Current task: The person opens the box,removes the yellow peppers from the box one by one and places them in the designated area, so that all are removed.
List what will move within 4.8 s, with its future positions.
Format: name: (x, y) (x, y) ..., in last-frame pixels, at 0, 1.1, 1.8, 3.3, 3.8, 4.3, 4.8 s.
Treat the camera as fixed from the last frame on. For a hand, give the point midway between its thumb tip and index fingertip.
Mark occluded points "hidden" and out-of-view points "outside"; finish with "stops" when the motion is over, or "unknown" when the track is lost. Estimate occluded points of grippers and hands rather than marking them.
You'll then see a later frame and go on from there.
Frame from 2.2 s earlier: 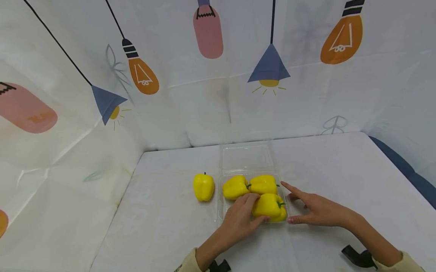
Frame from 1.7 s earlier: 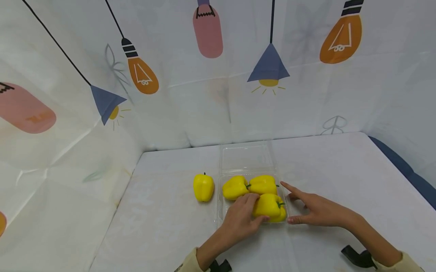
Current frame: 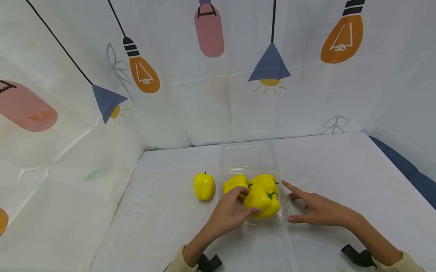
yellow bell pepper: (261, 203) (237, 189) (216, 182) (182, 177) (180, 179) (181, 184) (183, 187)
left hand: (257, 203) (232, 193) (212, 185) (176, 180) (175, 183) (176, 188) (178, 191)

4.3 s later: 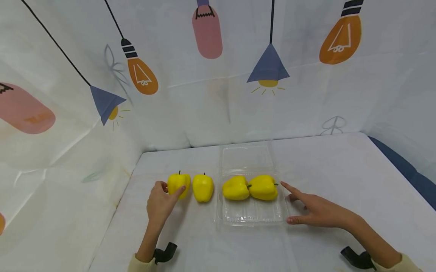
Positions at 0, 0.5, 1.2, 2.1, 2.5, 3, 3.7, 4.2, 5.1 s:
left hand: (175, 190) (177, 192) (177, 192) (186, 187) (195, 183) (207, 183) (222, 184) (230, 185) (236, 188)

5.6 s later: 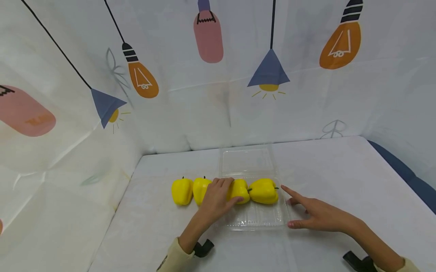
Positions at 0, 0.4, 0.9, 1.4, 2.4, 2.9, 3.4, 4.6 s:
yellow bell pepper: (236, 191) (237, 191) (237, 192) (237, 192) (237, 192) (238, 193) (236, 192) (221, 190)
left hand: (239, 192) (240, 193) (241, 193) (241, 193) (240, 192) (239, 191) (238, 191) (220, 190)

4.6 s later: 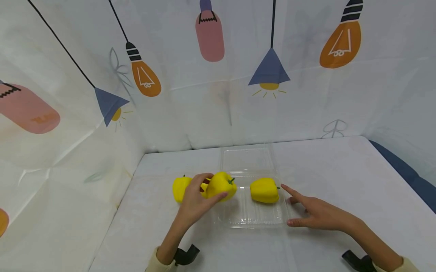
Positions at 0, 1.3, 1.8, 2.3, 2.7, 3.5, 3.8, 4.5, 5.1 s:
yellow bell pepper: (221, 187) (198, 196) (196, 203) (196, 210) (196, 215) stops
left hand: (221, 188) (198, 196) (196, 201) (196, 207) (195, 211) (198, 212) (198, 212) (194, 216) (193, 214)

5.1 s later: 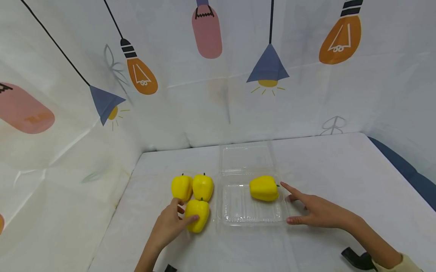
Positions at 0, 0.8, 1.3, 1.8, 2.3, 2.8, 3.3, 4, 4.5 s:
left hand: (191, 213) (202, 204) (212, 198) (222, 193) (229, 192) (237, 191) (245, 189) (252, 189) (257, 188)

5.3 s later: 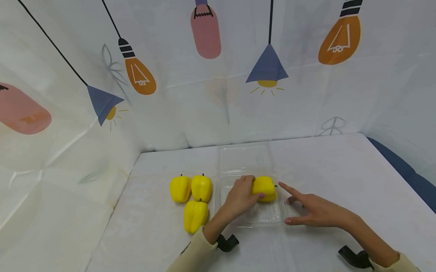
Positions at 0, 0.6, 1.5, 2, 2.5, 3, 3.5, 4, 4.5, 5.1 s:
yellow bell pepper: (262, 189) (263, 190) (264, 194) (262, 196) (256, 195) (246, 191) (234, 188) (224, 187) (215, 187) (204, 189)
left hand: (262, 189) (263, 190) (268, 193) (266, 195) (258, 193) (247, 189) (235, 185) (223, 185) (214, 185) (202, 187)

